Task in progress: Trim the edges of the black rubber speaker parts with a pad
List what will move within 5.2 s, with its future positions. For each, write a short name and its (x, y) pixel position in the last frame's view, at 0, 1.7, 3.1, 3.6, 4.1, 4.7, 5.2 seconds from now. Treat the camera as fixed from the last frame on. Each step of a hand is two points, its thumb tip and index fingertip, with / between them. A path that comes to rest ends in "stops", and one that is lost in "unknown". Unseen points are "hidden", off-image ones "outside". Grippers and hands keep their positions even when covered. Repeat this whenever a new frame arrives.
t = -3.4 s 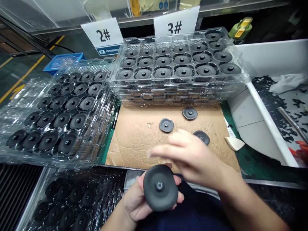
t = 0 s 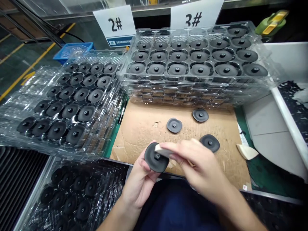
black rubber speaker part: (156, 157) (158, 169) (151, 165) (142, 157) (136, 160) (142, 171) (141, 171)
cream wedge-shaped pad: (163, 151) (146, 152) (153, 147) (164, 145) (125, 173) (151, 146) (155, 146)
left hand: (147, 160)/(153, 143) (148, 168)/(157, 147) (142, 167)/(149, 149) (132, 163)/(140, 143) (122, 177)/(136, 149) (127, 170)/(144, 153) (124, 169)/(146, 152)
right hand: (177, 160)/(160, 150) (170, 154)/(150, 153) (166, 154)/(150, 152) (164, 154)/(157, 141) (139, 182)/(125, 170) (156, 144)/(149, 140) (167, 155)/(157, 154)

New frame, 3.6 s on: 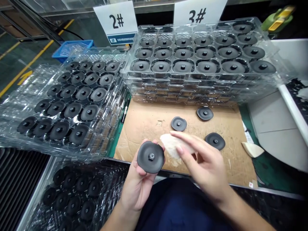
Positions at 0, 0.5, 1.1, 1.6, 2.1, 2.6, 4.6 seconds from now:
black rubber speaker part: (151, 157) (145, 160) (152, 171) (151, 172) (158, 167) (158, 176) hidden
cream wedge-shaped pad: (171, 145) (135, 174) (156, 146) (159, 146) stops
left hand: (142, 164)/(147, 143) (133, 179)/(144, 149) (137, 171)/(152, 153) (134, 170)/(154, 152) (164, 178)/(138, 155) (171, 193)/(142, 142) unknown
right hand: (173, 153)/(165, 140) (153, 183)/(137, 171) (162, 143)/(154, 140) (173, 154)/(163, 154) (174, 154)/(167, 150) (168, 180)/(161, 172) outside

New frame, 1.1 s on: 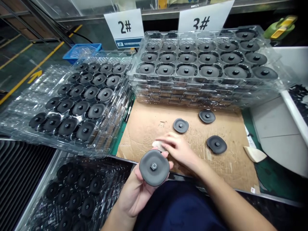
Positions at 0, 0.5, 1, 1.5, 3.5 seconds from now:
black rubber speaker part: (154, 167) (154, 168) (160, 164) (160, 172) hidden
left hand: (141, 166)/(155, 151) (138, 165)/(157, 150) (166, 176)/(142, 151) (172, 189)/(146, 140) unknown
right hand: (164, 143)/(157, 139) (175, 154)/(165, 153) (176, 154)/(169, 150) (170, 177)/(163, 169) outside

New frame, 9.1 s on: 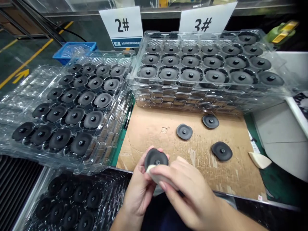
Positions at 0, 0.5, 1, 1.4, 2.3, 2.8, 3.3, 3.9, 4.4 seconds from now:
black rubber speaker part: (156, 161) (173, 174) (178, 187) (162, 163) (167, 161) (165, 176) (164, 168) (160, 161) (162, 157)
cream wedge-shaped pad: (154, 173) (182, 159) (163, 163) (180, 157) (169, 181) (164, 155) (173, 190) (171, 181) (184, 161)
left hand: (154, 166)/(155, 148) (169, 179)/(167, 153) (170, 185)/(169, 158) (151, 167)/(158, 151) (166, 173)/(163, 153) (166, 179)/(159, 156) (158, 170)/(157, 150) (153, 166)/(151, 146) (157, 164)/(156, 145)
right hand: (161, 175)/(148, 164) (196, 183)/(179, 169) (192, 170)/(174, 163) (183, 165)/(179, 153) (180, 179)/(166, 168) (179, 180)/(165, 164) (197, 195)/(181, 181) (188, 176)/(175, 166) (186, 166)/(178, 157)

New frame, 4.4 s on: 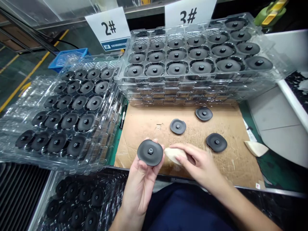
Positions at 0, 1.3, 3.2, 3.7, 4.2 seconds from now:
black rubber speaker part: (150, 152) (157, 158) hidden hidden (152, 169)
cream wedge-shaped pad: (174, 155) (184, 160) (155, 188) (155, 155) (155, 147)
left hand: (143, 159)/(145, 141) (151, 165)/(155, 146) unknown
right hand: (176, 159)/(168, 152) (189, 161)/(179, 156) (184, 185)/(159, 181) (169, 162)/(152, 160) (170, 147)/(154, 148)

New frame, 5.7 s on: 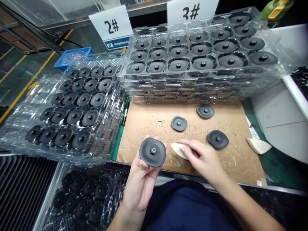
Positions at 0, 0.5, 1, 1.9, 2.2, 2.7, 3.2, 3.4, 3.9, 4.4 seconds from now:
black rubber speaker part: (153, 152) (157, 148) (157, 159) (157, 184) (146, 174) (156, 155) (153, 168) (150, 169) (151, 168) (154, 161)
cream wedge-shaped pad: (180, 150) (143, 158) (160, 149) (136, 176) (177, 149) (140, 170) (166, 175) (155, 157) (169, 154) (133, 183)
left hand: (144, 157)/(147, 140) (158, 161)/(158, 146) unknown
right hand: (181, 151)/(174, 146) (164, 171)/(148, 159) (174, 154)/(159, 151) (166, 171)/(145, 173) (180, 151)/(171, 145) (166, 186)/(147, 169) (174, 179)/(161, 181) (168, 163)/(152, 162) (176, 155)/(167, 151) (147, 187)/(135, 182)

